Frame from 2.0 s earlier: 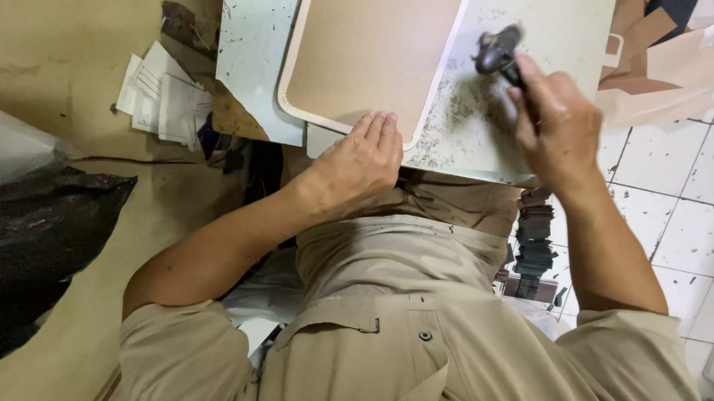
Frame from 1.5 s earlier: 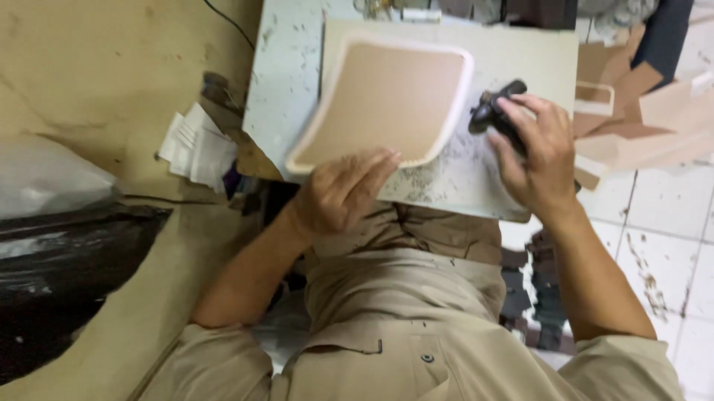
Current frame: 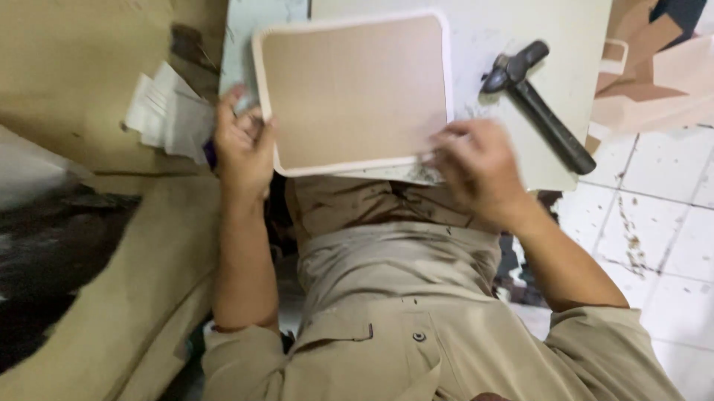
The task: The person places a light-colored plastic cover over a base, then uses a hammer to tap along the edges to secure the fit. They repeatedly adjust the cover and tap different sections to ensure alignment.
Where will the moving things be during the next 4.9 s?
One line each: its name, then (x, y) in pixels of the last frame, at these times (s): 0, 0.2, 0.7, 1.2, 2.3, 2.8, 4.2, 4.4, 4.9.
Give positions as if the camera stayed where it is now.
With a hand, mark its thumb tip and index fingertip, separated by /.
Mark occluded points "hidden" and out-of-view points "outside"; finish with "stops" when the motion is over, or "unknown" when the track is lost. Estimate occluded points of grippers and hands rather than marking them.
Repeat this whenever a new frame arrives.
light pink rounded rectangular cover panel: (353, 95) (353, 87) (355, 60) (379, 86) (367, 88) (369, 87) (374, 85) (377, 88) (370, 101)
black-handled hammer: (540, 108) (540, 108) (540, 108) (531, 94) (499, 13) (500, 52) (502, 166) (590, 122) (562, 153)
left hand: (275, 119)/(239, 89) (268, 93)/(256, 63) (283, 57)/(280, 42) (281, 85)/(307, 60) (453, 106)/(447, 42) (456, 116)/(455, 43) (448, 115)/(437, 33) (423, 74)/outside (395, 39)/outside
right hand: (433, 155)/(435, 143) (438, 179)/(446, 139) (433, 153)/(436, 133) (514, 99)/(528, 73) (499, 10)/outside (502, 52)/(498, 33) (495, 167)/(493, 143) (598, 114)/(582, 132) (577, 139)/(552, 164)

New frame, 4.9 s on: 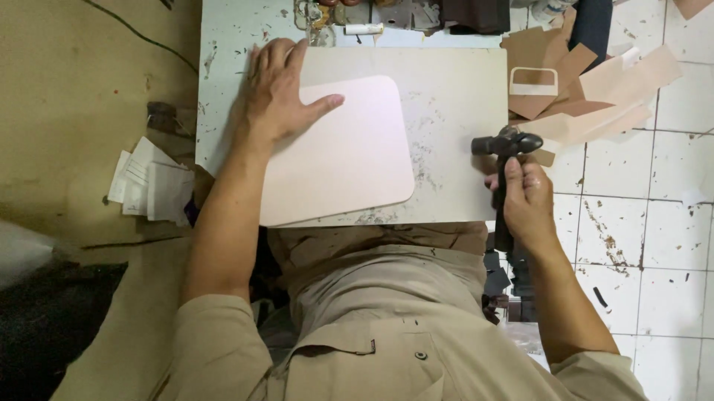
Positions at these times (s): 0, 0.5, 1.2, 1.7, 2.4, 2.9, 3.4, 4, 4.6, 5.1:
light pink rounded rectangular cover panel: (331, 150) (326, 169) (342, 134) (344, 130) (345, 129) (350, 123) (354, 116) (360, 119) (325, 100) (327, 123)
black-handled hammer: (505, 173) (479, 148) (449, 83) (459, 106) (457, 113) (444, 126) (439, 151) (437, 194) (465, 178) (450, 93)
left hand: (344, 98)/(305, 39) (330, 122)/(316, 111) (414, 160)/(418, 126) (401, 204)/(410, 167) (371, 232)/(380, 201) (388, 222)/(392, 194) (400, 200)/(395, 167) (333, 73)/(297, 43) (254, 94)/(253, 99) (270, 165)/(259, 182)
right hand: (512, 159)/(498, 183) (470, 145)/(477, 144) (446, 79)/(442, 86) (455, 105)/(454, 94) (459, 109)/(450, 108) (445, 122)/(442, 125) (434, 149)/(430, 135) (430, 191)/(419, 175) (463, 179)/(459, 181) (448, 86)/(443, 89)

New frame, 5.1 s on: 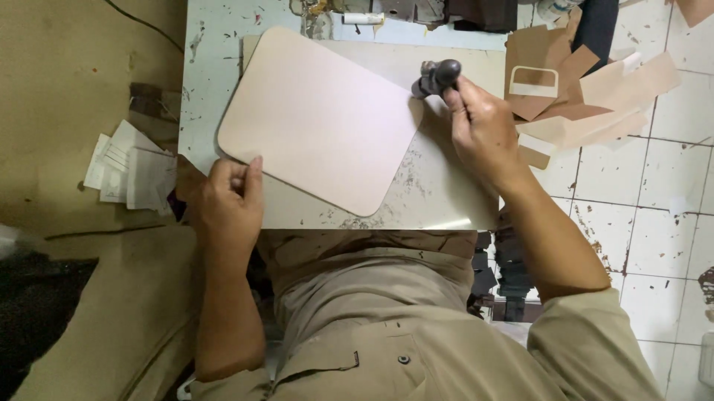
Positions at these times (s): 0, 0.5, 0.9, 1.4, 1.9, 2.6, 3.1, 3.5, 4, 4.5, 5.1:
light pink rounded rectangular cover panel: (321, 120) (321, 122) (321, 120) (321, 122) (321, 122) (328, 122) (333, 111) stops
black-handled hammer: (451, 96) (452, 107) (444, 131) (436, 162) (417, 206) (396, 228) (480, 111) (449, 95) (446, 126) (429, 149) (409, 179)
left hand: (259, 162)/(246, 179) (370, 167)/(363, 135) (370, 167)/(363, 135) (368, 167)/(363, 131) (367, 166)/(361, 128) (384, 126)/(368, 62) (304, 45)/(289, 58) (305, 48)/(292, 59) stops
right hand: (449, 89)/(444, 91) (455, 101)/(447, 97) (441, 130)/(437, 120) (431, 164)/(423, 149) (412, 204)/(402, 180) (388, 229)/(379, 206) (478, 104)/(472, 120) (450, 90)/(445, 82) (445, 125)/(443, 124) (426, 149)/(419, 140) (400, 180)/(392, 165)

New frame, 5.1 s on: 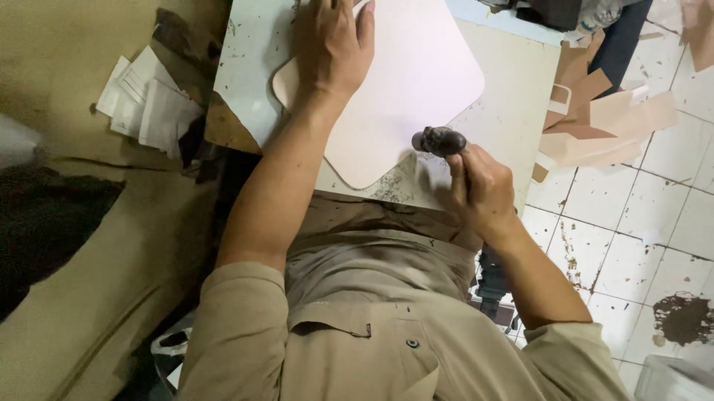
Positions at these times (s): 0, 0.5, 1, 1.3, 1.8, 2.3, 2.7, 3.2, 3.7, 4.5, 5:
light pink rounded rectangular cover panel: (380, 76) (382, 76) (387, 75) (397, 49) (361, 47) (362, 51) (366, 58) (370, 58) (363, 49) (366, 47) (358, 43)
black-handled hammer: (454, 156) (423, 181) (388, 205) (436, 175) (506, 108) (479, 121) (448, 148) (386, 168) (448, 138) (474, 66) (523, 116)
right hand: (447, 155)/(437, 140) (418, 179)/(409, 158) (384, 204)/(374, 180) (433, 173)/(425, 174) (501, 105)/(493, 104) (480, 118)/(475, 109) (442, 147)/(436, 127) (376, 170)/(371, 143) (442, 133)/(439, 121) (476, 57)/(470, 59) (504, 109)/(527, 83)

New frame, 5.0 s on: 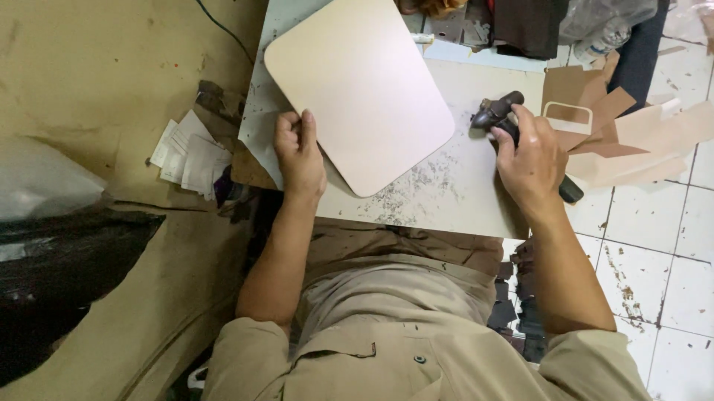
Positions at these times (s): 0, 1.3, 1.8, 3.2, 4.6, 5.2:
light pink rounded rectangular cover panel: (359, 89) (366, 116) (364, 124) (364, 126) (413, 148) (411, 146)
black-handled hammer: (515, 136) (483, 145) (437, 177) (413, 195) (526, 157) (526, 157)
left hand: (306, 114)/(306, 120) (463, 231)/(477, 216) (385, 96)/(359, 57) (383, 95)/(357, 57) (334, 112)/(350, 123) (329, 127)/(339, 137)
right hand: (496, 131)/(515, 107) (488, 144)/(484, 149) (439, 176)/(432, 164) (411, 195)/(404, 177) (487, 127)/(463, 130) (499, 115)/(468, 127)

